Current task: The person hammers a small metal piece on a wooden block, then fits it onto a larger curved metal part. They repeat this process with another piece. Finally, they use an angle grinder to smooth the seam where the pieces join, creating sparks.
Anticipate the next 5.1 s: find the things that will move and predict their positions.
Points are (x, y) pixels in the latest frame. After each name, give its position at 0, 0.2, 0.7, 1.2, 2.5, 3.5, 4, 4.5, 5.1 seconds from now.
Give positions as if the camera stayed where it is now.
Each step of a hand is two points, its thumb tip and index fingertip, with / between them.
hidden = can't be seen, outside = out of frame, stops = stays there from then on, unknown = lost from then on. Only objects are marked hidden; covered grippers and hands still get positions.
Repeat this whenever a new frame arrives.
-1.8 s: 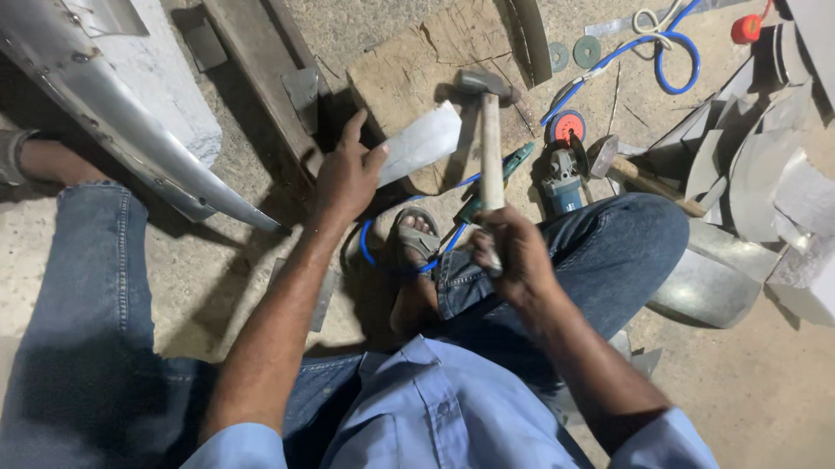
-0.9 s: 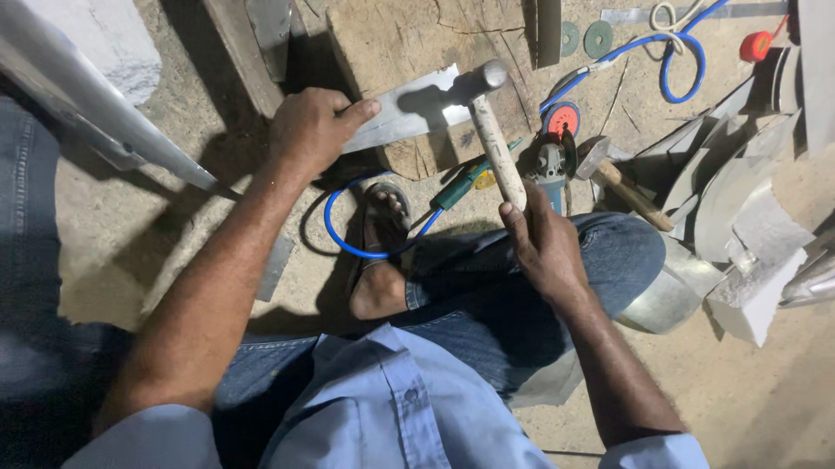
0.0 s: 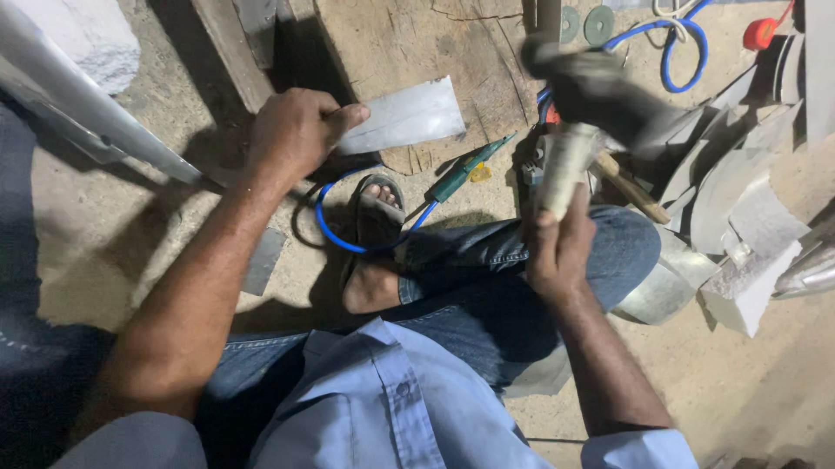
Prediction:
ball-peen hammer with white handle: (571, 150) (544, 106) (608, 103) (562, 98) (538, 38) (505, 40) (564, 32) (508, 28) (477, 38)
tapered sheet metal strip: (398, 119) (393, 112) (395, 100) (397, 76) (373, 46) (381, 13) (392, 4) outside (352, 5)
left hand: (367, 110)/(335, 131) (366, 103)/(331, 126) (360, 95)/(330, 112) (370, 62)/(338, 87) (335, 30)/(306, 63) (349, 1)/(306, 38) outside/(312, 33) outside/(297, 17) outside/(290, 15)
right hand: (533, 207)/(538, 187) (547, 200)/(538, 198) (565, 191)/(552, 181) (528, 167)/(531, 153) (532, 128)/(524, 132) (521, 119)/(530, 128) (560, 107)/(558, 112) (532, 112)/(539, 113) (507, 109)/(516, 107)

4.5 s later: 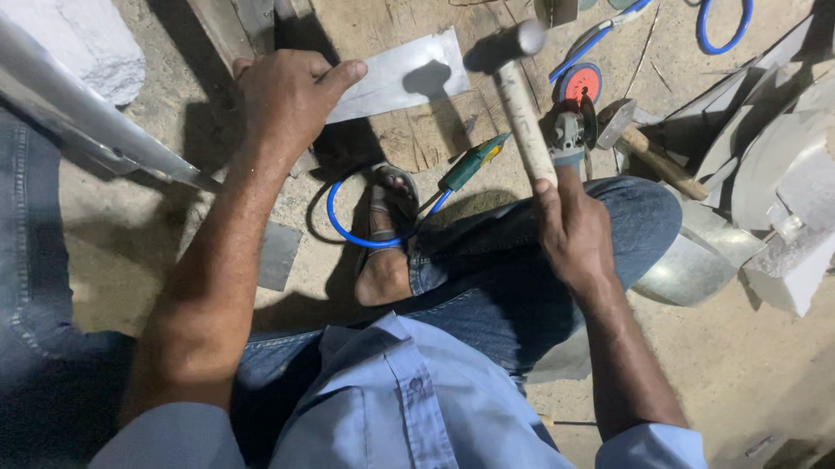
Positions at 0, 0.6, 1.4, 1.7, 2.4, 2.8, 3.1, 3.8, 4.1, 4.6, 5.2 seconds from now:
ball-peen hammer with white handle: (519, 107) (491, 118) (493, 119) (570, 98) (482, 111) (505, 98) (499, 100) (526, 104) (528, 112) (492, 129) (507, 135)
tapered sheet metal strip: (394, 78) (374, 84) (375, 96) (404, 93) (386, 103) (389, 105) (391, 108) (381, 108) (382, 106) (393, 102) (389, 96)
left hand: (363, 69)/(326, 100) (349, 75)/(319, 93) (348, 96)/(307, 117) (365, 109)/(328, 126) (356, 110)/(314, 139) (357, 112)/(314, 134) (356, 118)/(314, 142) (351, 110)/(302, 132) (346, 112)/(301, 136) (362, 109)/(317, 127) (364, 103)/(317, 118)
right hand: (541, 186)/(549, 180) (519, 185)/(527, 176) (509, 181)/(519, 181) (564, 200)/(538, 192) (506, 182)/(510, 188) (512, 179)/(509, 185) (504, 178)/(510, 184) (523, 181)/(518, 175) (525, 189)/(518, 187) (519, 200)/(526, 189) (526, 209)/(527, 205)

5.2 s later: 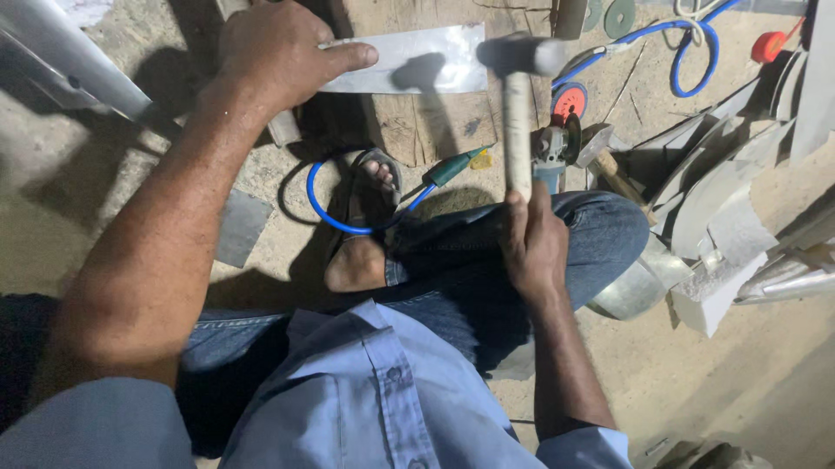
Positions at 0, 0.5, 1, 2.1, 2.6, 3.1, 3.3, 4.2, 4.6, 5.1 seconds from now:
ball-peen hammer with white handle: (517, 120) (547, 145) (510, 133) (556, 121) (500, 121) (540, 129) (517, 108) (497, 114) (498, 55) (512, 42)
tapered sheet metal strip: (398, 63) (376, 55) (368, 57) (397, 79) (394, 83) (383, 89) (378, 88) (375, 77) (335, 129) (272, 170)
left hand: (372, 64)/(315, 72) (334, 43)/(294, 25) (336, 49)/(293, 26) (367, 82)/(307, 88) (361, 87)/(299, 93) (353, 96)/(293, 108) (352, 87)/(287, 92) (347, 82)/(287, 87) (283, 152)/(285, 195) (288, 193)/(296, 235)
right hand: (527, 197)/(525, 194) (537, 207)/(531, 229) (515, 210)/(519, 210) (554, 194)/(542, 185) (524, 197)/(523, 199) (531, 194)/(520, 197) (523, 191)/(512, 195) (509, 191)/(500, 202) (487, 138)/(510, 101) (287, 220)/(283, 185)

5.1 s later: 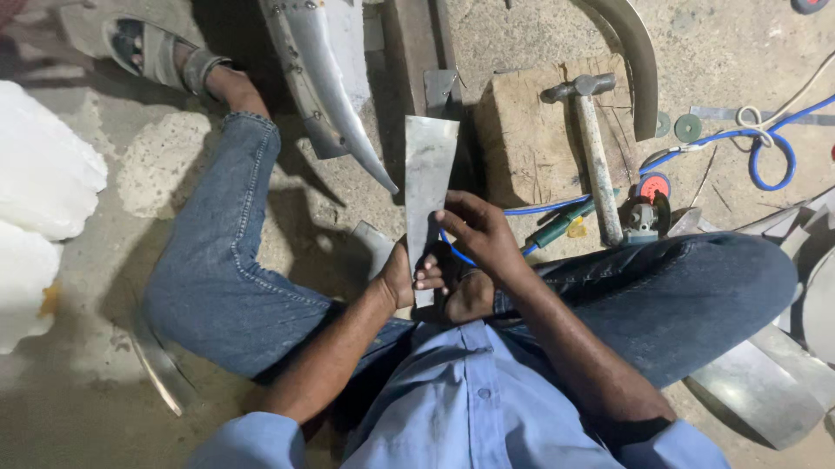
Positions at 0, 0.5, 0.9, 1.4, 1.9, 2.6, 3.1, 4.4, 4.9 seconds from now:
tapered sheet metal strip: (425, 193) (420, 147) (369, 115) (340, 110) (362, 64) (360, 66) (357, 69) (350, 62) (349, 59)
left hand: (425, 223)/(429, 252) (412, 210)/(429, 215) (397, 176)/(404, 171) (388, 190)/(377, 179) (364, 162)/(356, 163) (382, 168)/(378, 174) (376, 173)/(368, 166) (372, 162)/(376, 160) (368, 163)/(360, 166)
right hand: (438, 217)/(435, 199) (431, 168)/(427, 157) (394, 122)/(392, 91) (358, 150)/(369, 107) (364, 100)/(386, 72) (362, 89)/(378, 63) (357, 89)/(361, 69) (344, 90)/(356, 59) (341, 101)/(354, 56)

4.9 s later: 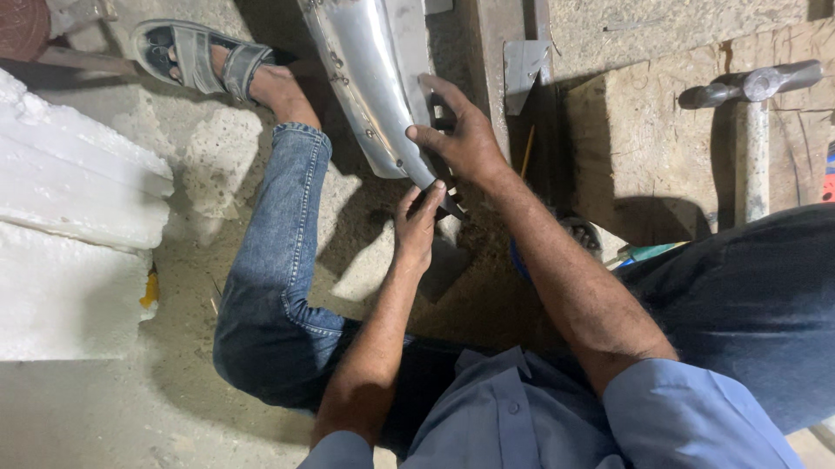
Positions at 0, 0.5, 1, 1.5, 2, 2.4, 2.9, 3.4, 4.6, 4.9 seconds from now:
tapered sheet metal strip: (415, 68) (422, 82) (411, 71) (402, 57) (398, 55) (397, 56) (398, 56) (442, 46) (614, 134) (619, 59)
left hand: (435, 188)/(426, 183) (432, 188)/(434, 181) (440, 187)/(441, 182) (438, 184)/(437, 174) (436, 185)/(437, 178) (436, 186)/(438, 177) (436, 185)/(438, 175) (393, 182)/(413, 179) (576, 188)/(596, 166) (616, 46)/(607, 67)
right hand: (407, 135)/(422, 73) (437, 101)/(437, 73) (411, 116)/(429, 73) (407, 110)/(423, 73) (398, 115)/(422, 72) (397, 114)/(425, 71) (397, 114)/(426, 70) (438, 116)/(478, 58) (804, 264)/outside (744, 271)/(805, 219)

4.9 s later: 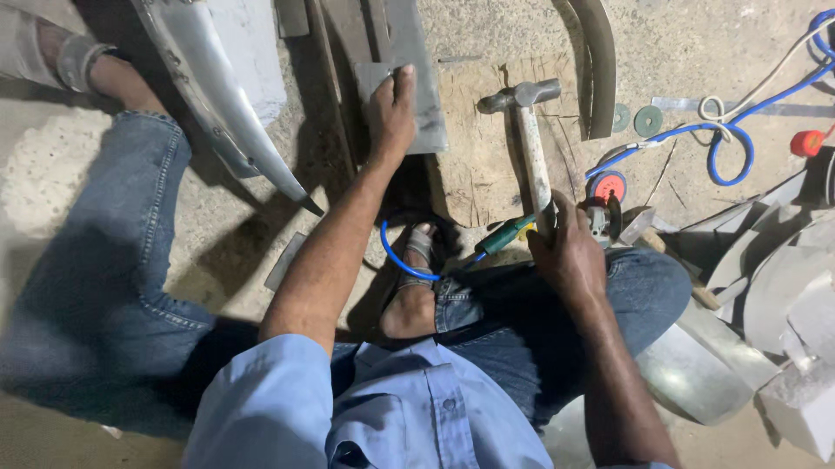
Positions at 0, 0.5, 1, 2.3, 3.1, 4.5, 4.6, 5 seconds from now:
ball-peen hammer with white handle: (534, 150) (541, 196) (755, 247) (553, 181) (536, 179) (529, 183) (534, 173) (506, 158)
tapered sheet metal strip: (417, 72) (419, 69) (424, 55) (418, 84) (408, 96) (434, 175) (434, 173) (436, 182)
left hand: (409, 59)/(414, 79) (409, 42)/(408, 92) (415, 36)/(418, 85) (408, 88)/(412, 128) (400, 97)/(417, 134) (402, 105)/(417, 141) stops
right hand: (528, 234)/(556, 190) (529, 264)/(525, 253) (587, 228)/(628, 194) (530, 242)/(530, 233) (524, 234)/(541, 219) (512, 244)/(513, 245) (520, 237)/(524, 237) (500, 216)/(508, 213)

